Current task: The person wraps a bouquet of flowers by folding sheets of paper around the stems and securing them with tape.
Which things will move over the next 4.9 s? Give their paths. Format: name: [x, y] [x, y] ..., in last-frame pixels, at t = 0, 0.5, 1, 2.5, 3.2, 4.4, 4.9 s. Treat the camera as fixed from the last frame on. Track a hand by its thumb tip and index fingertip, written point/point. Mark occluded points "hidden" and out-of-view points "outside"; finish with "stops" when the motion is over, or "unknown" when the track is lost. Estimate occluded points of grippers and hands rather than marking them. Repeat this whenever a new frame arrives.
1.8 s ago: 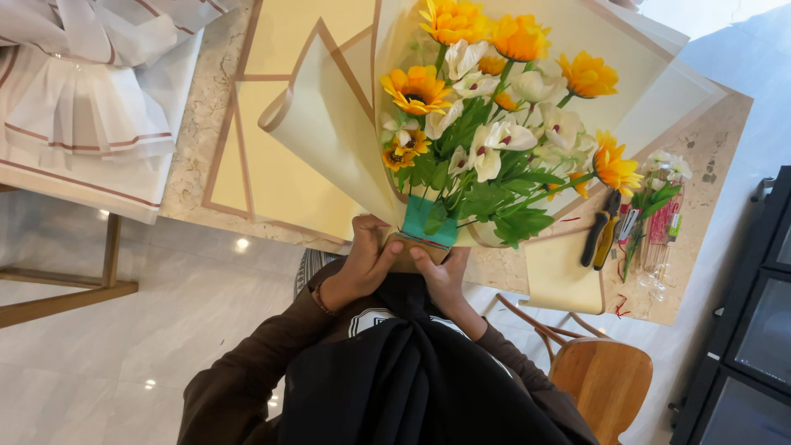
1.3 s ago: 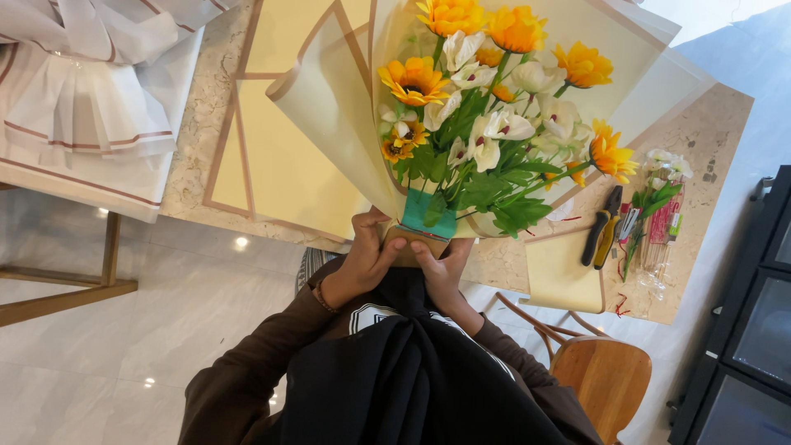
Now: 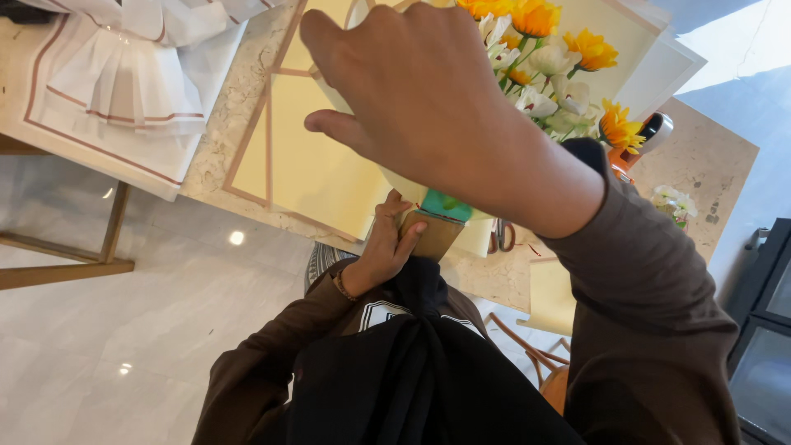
yellow and white flower bouquet: [525, 93] [483, 151] [480, 119] [521, 106] stops
folded cream wrapping paper sheet: [340, 89] [397, 134] [398, 118] [418, 103] [392, 84] [380, 71] [383, 83]
left hand: [419, 234]/[408, 212] [424, 238]/[415, 215] [408, 226]/[400, 209] [398, 171]/[400, 160] [405, 172]/[404, 168] [425, 191]/[417, 184] [419, 198]/[416, 197]
right hand: [313, 127]/[358, 64] [345, 112]/[380, 68] [387, 76]/[414, 71] [452, 212]/[499, 180] [445, 213]/[497, 184] [445, 224]/[494, 193] [446, 228]/[489, 197]

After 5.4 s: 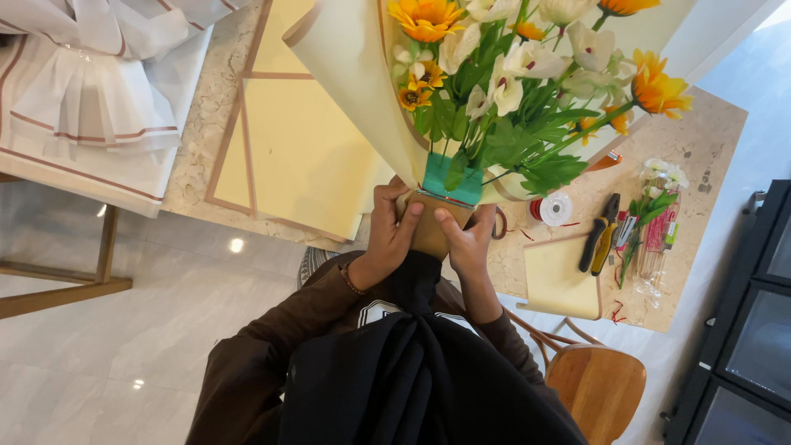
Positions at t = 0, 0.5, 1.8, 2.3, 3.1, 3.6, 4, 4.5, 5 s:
yellow and white flower bouquet: [507, 96] [507, 113] [511, 135] [508, 101] [490, 29] [484, 18] [491, 12] [503, 39] [497, 51]
folded cream wrapping paper sheet: [349, 84] [346, 108] [364, 153] [349, 116] [358, 13] outside [389, 1] [423, 32] [417, 45]
strip of clear tape: hidden hidden hidden hidden hidden [600, 171] [570, 164] [504, 148] [471, 143]
left hand: [417, 213]/[409, 199] [418, 229]/[404, 222] [442, 254]/[414, 236] [438, 219]/[414, 200] [415, 155]/[397, 146] [408, 145]/[386, 138] [423, 138]/[401, 131] [441, 145]/[419, 132] [435, 151]/[413, 136]
right hand: [439, 220]/[482, 183] [434, 238]/[474, 199] [430, 256]/[453, 219] [482, 232]/[478, 221] [611, 149]/[615, 151] [618, 169]/[614, 170] [598, 189]/[604, 196] [512, 171]/[500, 167] [489, 153]/[524, 137]

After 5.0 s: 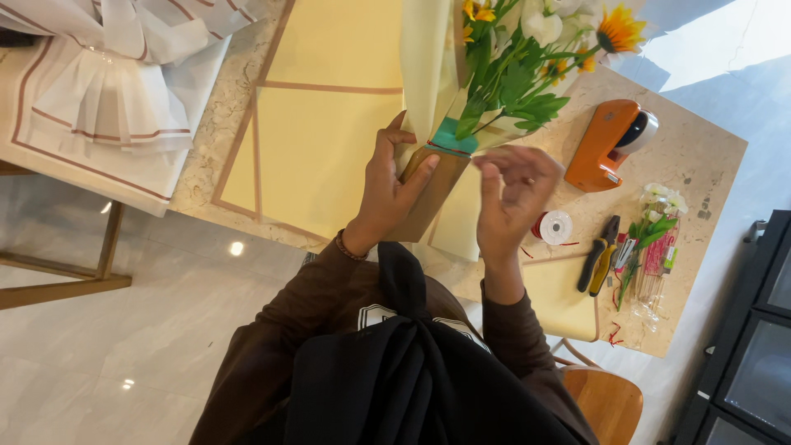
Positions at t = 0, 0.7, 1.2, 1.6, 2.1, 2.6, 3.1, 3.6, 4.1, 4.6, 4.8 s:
yellow and white flower bouquet: [501, 72] [448, 133] [414, 135] [414, 135] [414, 135] [418, 135] [417, 139] [419, 142] [410, 148] stops
folded cream wrapping paper sheet: [424, 62] [376, 106] [346, 120] [343, 116] [340, 117] [345, 125] [347, 135] stops
strip of clear tape: [472, 157] [529, 183] [552, 194] [617, 181] [612, 173] hidden hidden hidden hidden hidden hidden
left hand: [437, 164]/[417, 148] [385, 171]/[383, 174] [362, 170]/[334, 162] [356, 175]/[354, 164] [354, 176]/[351, 161] [357, 159]/[365, 166] [361, 166]/[368, 167] [361, 172]/[368, 174] [371, 180]/[378, 178] [361, 182]/[364, 178] [364, 183]/[361, 175]
right hand: [489, 168]/[523, 154] [420, 205]/[437, 181] [553, 202]/[571, 198] [624, 185]/[637, 196] [613, 172]/[610, 195] [411, 184]/[425, 184] [417, 182]/[425, 181] [417, 191]/[401, 198] [390, 204]/[413, 191] [391, 208]/[412, 196] [383, 209]/[421, 193]

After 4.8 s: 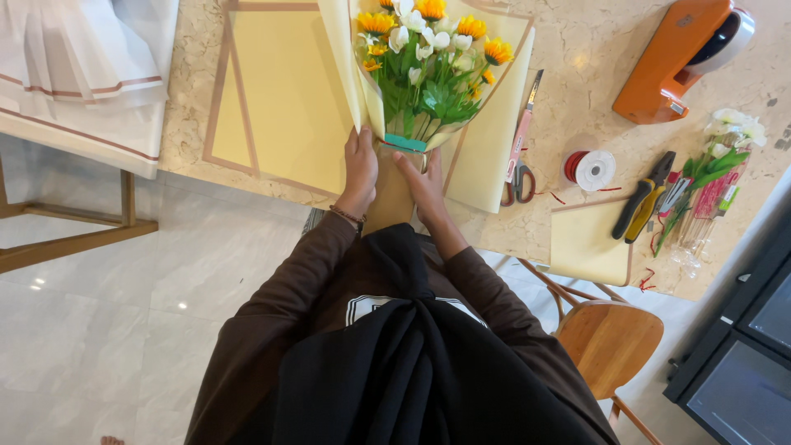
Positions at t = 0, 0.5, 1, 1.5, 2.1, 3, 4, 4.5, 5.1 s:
yellow and white flower bouquet: [420, 87] [469, 82] [513, 56] [538, 56] [532, 71] [537, 59] [567, 68] [572, 59] [569, 61]
folded cream wrapping paper sheet: [346, 68] [366, 53] [386, 45] [350, 33] [332, 43] [360, 27] [392, 44] [395, 37] [377, 37]
left hand: [369, 127]/[366, 116] [384, 159]/[386, 141] [409, 171]/[401, 167] [426, 173]/[415, 157] [415, 190]/[417, 138] [423, 182]/[417, 143] [438, 203]/[437, 126] [443, 189]/[443, 125] [434, 182]/[441, 181]
right hand: [391, 159]/[437, 134] [413, 179]/[458, 146] [439, 176]/[487, 134] [442, 193]/[484, 154] [435, 206]/[471, 169] [441, 199]/[484, 159] [455, 207]/[495, 159] [454, 192]/[501, 149] [457, 193]/[509, 150]

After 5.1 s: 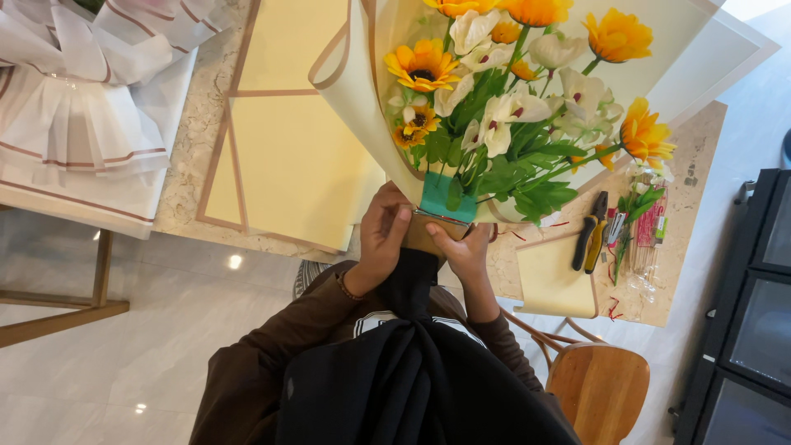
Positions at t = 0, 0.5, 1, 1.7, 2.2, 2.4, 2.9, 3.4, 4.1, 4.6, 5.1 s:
yellow and white flower bouquet: [501, 117] [503, 118] [506, 115] [500, 105] [485, 59] [453, 59] [455, 53] [491, 57] [482, 57] [485, 75] [473, 73]
folded cream wrapping paper sheet: [356, 105] [349, 102] [357, 90] [354, 72] [330, 39] [298, 32] [300, 3] [422, 54] [420, 59] [439, 57] [445, 41]
strip of clear tape: hidden hidden hidden hidden hidden hidden [593, 159] [511, 150] [425, 128] [427, 130] [419, 126]
left hand: [409, 213]/[414, 212] [422, 233]/[413, 217] [420, 234]/[412, 220] [418, 217]/[407, 207] [410, 187]/[398, 179] [398, 183]/[383, 171] [406, 164]/[390, 154] [441, 137]/[428, 114] [427, 148]/[413, 125] [421, 151]/[409, 132] [417, 151]/[402, 132]
right hand: [431, 233]/[470, 193] [432, 234]/[472, 196] [432, 234]/[474, 198] [427, 222]/[467, 206] [619, 143]/[627, 148] [611, 145]/[598, 154] [590, 157]/[587, 173] [523, 159]/[519, 161] [423, 139]/[440, 130] [417, 143]/[462, 135] [405, 140]/[450, 137]

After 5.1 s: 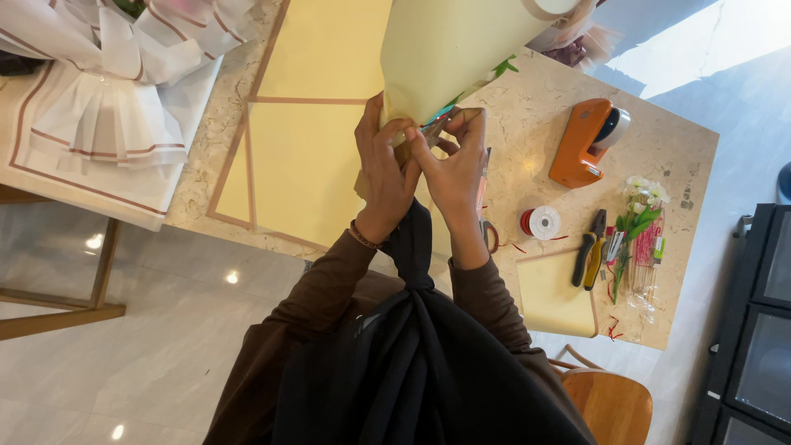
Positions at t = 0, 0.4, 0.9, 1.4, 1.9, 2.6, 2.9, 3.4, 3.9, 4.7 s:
yellow and white flower bouquet: [476, 77] [461, 65] [458, 64] [459, 41] [464, 29] [454, 58] [442, 59] [453, 79] [452, 71] [465, 31]
folded cream wrapping paper sheet: [451, 47] [450, 44] [445, 43] [370, 43] [293, 25] [270, 58] [262, 77] [265, 116] [284, 110] [316, 144]
left hand: [422, 147]/[408, 128] [417, 145]/[403, 121] [418, 146]/[398, 118] [410, 155]/[380, 109] [422, 184]/[380, 123] [421, 189]/[416, 139] [424, 193]/[416, 142] [422, 205]/[419, 157] [416, 186]/[410, 142] [422, 131]/[403, 82]
right hand: [411, 138]/[453, 138] [411, 131]/[447, 131] [400, 123]/[440, 125] [422, 127]/[455, 139] [427, 159]/[470, 121] [417, 201]/[491, 150] [430, 194]/[482, 146] [433, 204]/[470, 161] [615, 157]/[629, 154] [596, 181]/[591, 179]

